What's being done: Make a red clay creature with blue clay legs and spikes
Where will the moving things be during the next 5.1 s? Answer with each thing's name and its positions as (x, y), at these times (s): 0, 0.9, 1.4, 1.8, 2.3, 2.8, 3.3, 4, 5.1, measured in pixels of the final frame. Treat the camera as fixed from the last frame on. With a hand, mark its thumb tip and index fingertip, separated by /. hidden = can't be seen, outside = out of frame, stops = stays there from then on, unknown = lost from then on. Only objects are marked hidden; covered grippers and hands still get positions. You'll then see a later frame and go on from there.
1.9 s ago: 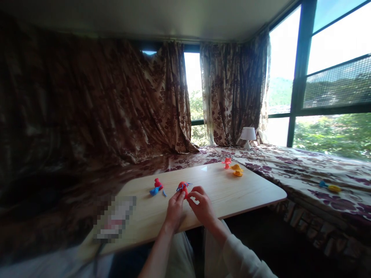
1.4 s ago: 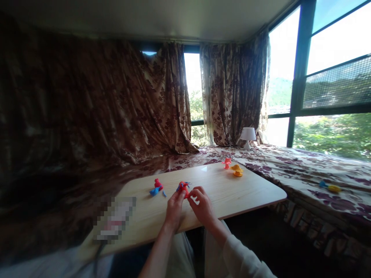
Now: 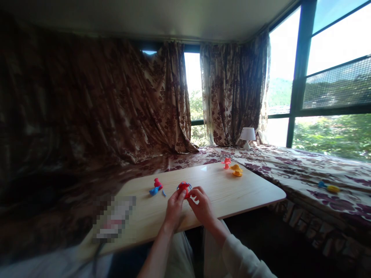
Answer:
left hand: (186, 191)/(187, 187) (184, 190)/(186, 187) (184, 190)/(187, 186) (184, 190)/(185, 187) (183, 190)/(184, 187) (181, 189)/(183, 188) (182, 190)/(185, 188) (183, 190)/(184, 187) (186, 202)/(185, 200)
right hand: (190, 197)/(188, 197) (189, 197)/(186, 199) (189, 197)/(187, 198) (188, 198)/(185, 197) (188, 199)/(181, 198) (190, 195)/(187, 196) (189, 195)/(186, 195) (190, 197)/(187, 196) (199, 198)/(192, 198)

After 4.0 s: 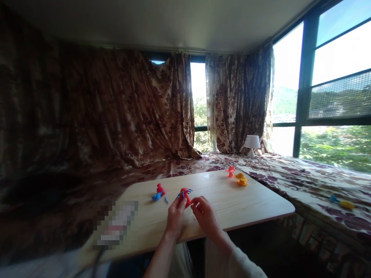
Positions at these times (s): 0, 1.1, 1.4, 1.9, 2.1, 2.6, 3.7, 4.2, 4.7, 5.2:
red clay creature with blue legs: (185, 195) (188, 203) (188, 203) (184, 198) (183, 194) (187, 193) stops
left hand: (186, 198)/(187, 194) (189, 210)/(188, 208) (189, 210)/(187, 208) (187, 204)/(188, 202) (189, 200)/(191, 197) (191, 197)/(194, 197) (193, 199)/(195, 199) stops
right hand: (193, 206)/(191, 204) (202, 206)/(195, 206) (202, 207)/(195, 206) (200, 206)/(194, 204) (196, 204)/(191, 202) (199, 203)/(195, 201) (195, 198)/(193, 209) (196, 199)/(196, 210) stops

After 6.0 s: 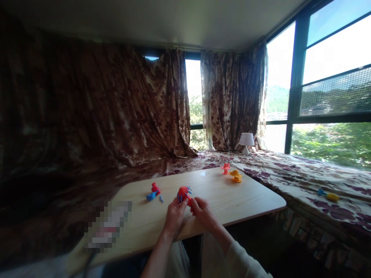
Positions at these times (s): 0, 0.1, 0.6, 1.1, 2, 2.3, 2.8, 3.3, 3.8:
red clay creature with blue legs: (184, 194) (182, 193) (184, 196) (184, 194) (182, 194) (183, 195) (185, 196) (184, 203) (184, 204)
left hand: (189, 198)/(189, 197) (187, 198)/(189, 197) (190, 199)/(190, 197) (189, 199)/(190, 195) (187, 199)/(188, 195) (190, 199)/(191, 197) (191, 200)/(191, 196) (185, 208)/(185, 205) (181, 213)/(181, 207)
right hand: (191, 198)/(191, 209) (192, 196)/(191, 207) (191, 200)/(192, 210) (191, 198)/(192, 208) (193, 196)/(192, 209) (191, 197)/(192, 209) (192, 197)/(192, 208) (198, 201)/(193, 199) (202, 201)/(197, 195)

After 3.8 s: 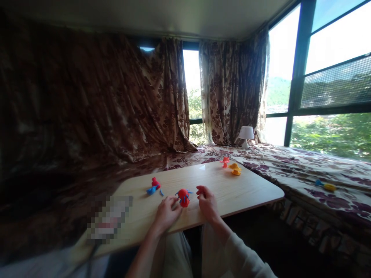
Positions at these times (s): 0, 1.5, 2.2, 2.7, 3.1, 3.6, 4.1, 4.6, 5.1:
red clay creature with blue legs: (183, 197) (183, 197) (183, 197) (181, 193) (180, 192) (182, 188) (183, 192) (181, 190) (186, 192)
left hand: (180, 206)/(181, 200) (177, 208)/(180, 206) (181, 206)/(180, 203) (186, 198)/(185, 194) (185, 197)/(187, 193) (184, 195)/(186, 192) (184, 194)/(189, 201) (184, 194)/(188, 195) (187, 197)/(191, 194)
right hand: (201, 194)/(196, 189) (194, 193)/(193, 186) (198, 193)/(195, 187) (200, 194)/(196, 188) (191, 198)/(186, 192) (191, 199)/(186, 195) (189, 197)/(186, 197) (189, 198)/(186, 197) (187, 196)/(187, 200)

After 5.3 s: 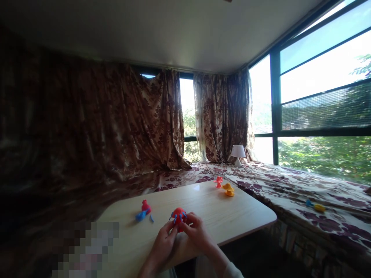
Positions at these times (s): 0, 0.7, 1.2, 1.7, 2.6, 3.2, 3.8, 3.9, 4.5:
red clay creature with blue legs: (179, 218) (237, 198) (238, 196) stops
blue clay lump: (141, 215) (141, 215) (141, 215) (141, 215) (144, 214) (144, 217) (164, 217) (163, 216) (174, 219)
red clay lump: (146, 207) (146, 207) (146, 207) (146, 207) (145, 207) (147, 208) (162, 208) (162, 208) (137, 217)
left hand: (181, 223)/(185, 221) (181, 225)/(182, 219) (181, 226)/(182, 221) (181, 225)/(182, 222) (142, 207)/(147, 204) (147, 210)/(146, 209) (163, 209)/(161, 211) (163, 209)/(161, 210) (138, 215)/(140, 214)
right hand: (179, 222)/(180, 228) (237, 199)/(235, 200) (238, 195)/(237, 195) (238, 197)/(237, 196) (195, 217)/(192, 219) (195, 219)/(191, 222) (168, 219)/(170, 202) (165, 218)/(167, 205) (174, 214)/(173, 211)

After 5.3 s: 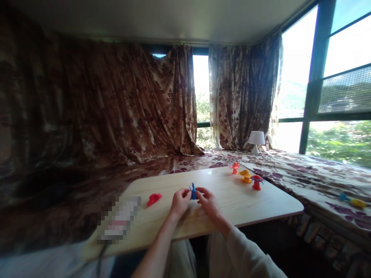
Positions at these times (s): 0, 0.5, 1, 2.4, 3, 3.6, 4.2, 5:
blue clay lump: (194, 193) (195, 197) (191, 194) (186, 196) (184, 196) (182, 196) (181, 199) (179, 202)
left hand: (191, 192)/(194, 193) (195, 198)/(194, 194) (196, 196)/(193, 189) (189, 190)/(185, 187) (174, 184)/(175, 200) (183, 190)/(184, 190) unknown

